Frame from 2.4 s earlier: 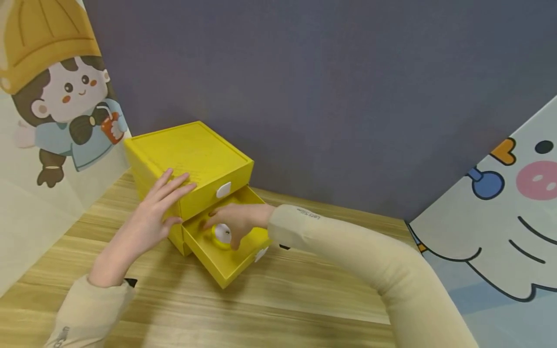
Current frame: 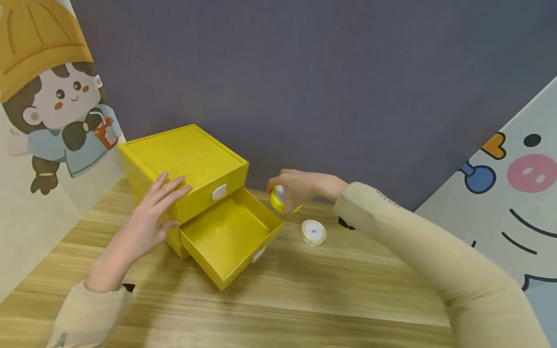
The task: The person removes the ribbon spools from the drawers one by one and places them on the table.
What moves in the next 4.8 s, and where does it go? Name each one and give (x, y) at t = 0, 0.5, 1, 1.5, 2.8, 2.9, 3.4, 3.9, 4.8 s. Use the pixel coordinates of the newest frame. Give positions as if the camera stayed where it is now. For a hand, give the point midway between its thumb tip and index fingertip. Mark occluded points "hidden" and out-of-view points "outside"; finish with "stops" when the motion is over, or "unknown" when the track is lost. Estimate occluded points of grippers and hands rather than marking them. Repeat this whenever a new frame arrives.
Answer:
yellow ribbon spool: (284, 199) (315, 219) (317, 238) (317, 252) (316, 265) stops
right hand: (280, 205) (311, 222) (315, 243) (313, 256) (311, 270) (311, 271) (309, 270) (308, 270) (310, 253)

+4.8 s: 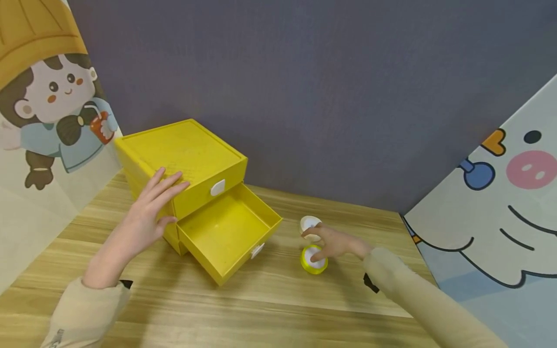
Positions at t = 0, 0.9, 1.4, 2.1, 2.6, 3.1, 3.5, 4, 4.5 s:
yellow drawer with white handle: (230, 233) (230, 233) (230, 233) (230, 233) (230, 233) (229, 232) (225, 229) (216, 221) (206, 213)
right hand: (309, 250) (306, 247) (293, 252) (268, 266) (260, 263) (256, 254) (251, 248) (239, 240) (227, 229)

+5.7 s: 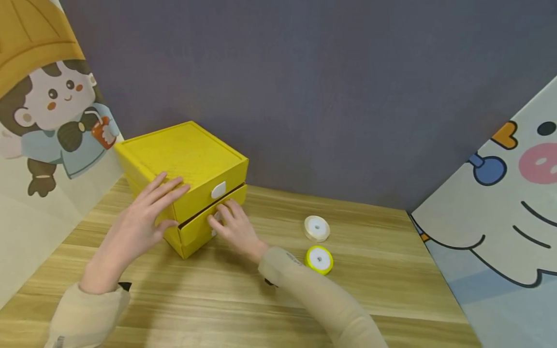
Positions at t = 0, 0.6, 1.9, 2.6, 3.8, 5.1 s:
yellow drawer with white handle: (193, 242) (193, 242) (193, 242) (193, 242) (196, 238) (214, 240)
right hand: (218, 215) (216, 214) (214, 224) (214, 235) (210, 237) (235, 254)

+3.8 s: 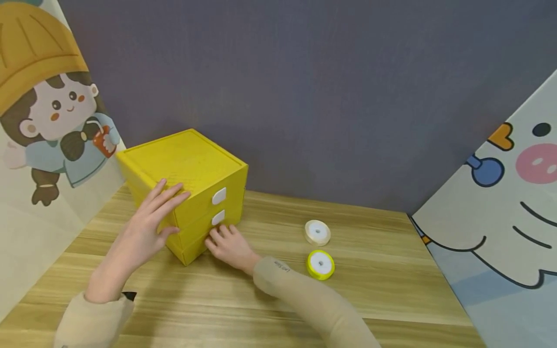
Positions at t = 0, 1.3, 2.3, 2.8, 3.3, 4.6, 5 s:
yellow drawer with white handle: (198, 243) (216, 244) (226, 253) stops
white spool of beige ribbon: hidden (201, 249) (213, 261) (215, 264) stops
right hand: (211, 242) (236, 259) (250, 273) (253, 277) (255, 279) (236, 260) (219, 267)

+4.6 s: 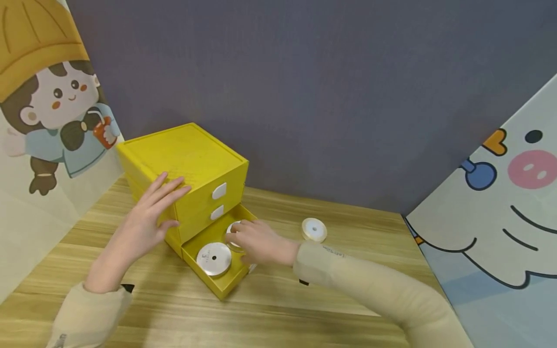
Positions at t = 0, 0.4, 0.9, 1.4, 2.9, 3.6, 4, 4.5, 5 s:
white spool of beige ribbon: (214, 259) (214, 259) (214, 259) (214, 260) (215, 257) (244, 228) (284, 215) (332, 208) (352, 214)
right hand: (235, 254) (218, 261) (210, 265) (205, 268) (210, 268) (239, 238) (279, 221) (326, 212) (346, 217)

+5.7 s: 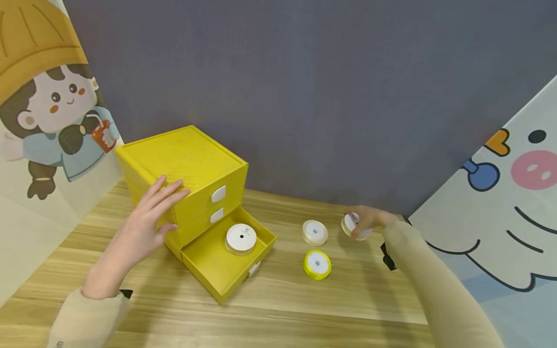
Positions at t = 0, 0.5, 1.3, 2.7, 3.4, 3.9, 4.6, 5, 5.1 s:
white spool of beige ribbon: (357, 225) (353, 230) (350, 237) (349, 239) (348, 240) (348, 240) (348, 240) hidden hidden
right hand: (352, 227) (349, 231) (346, 238) (344, 241) (345, 222) (327, 211) (291, 209) (264, 218) (256, 223)

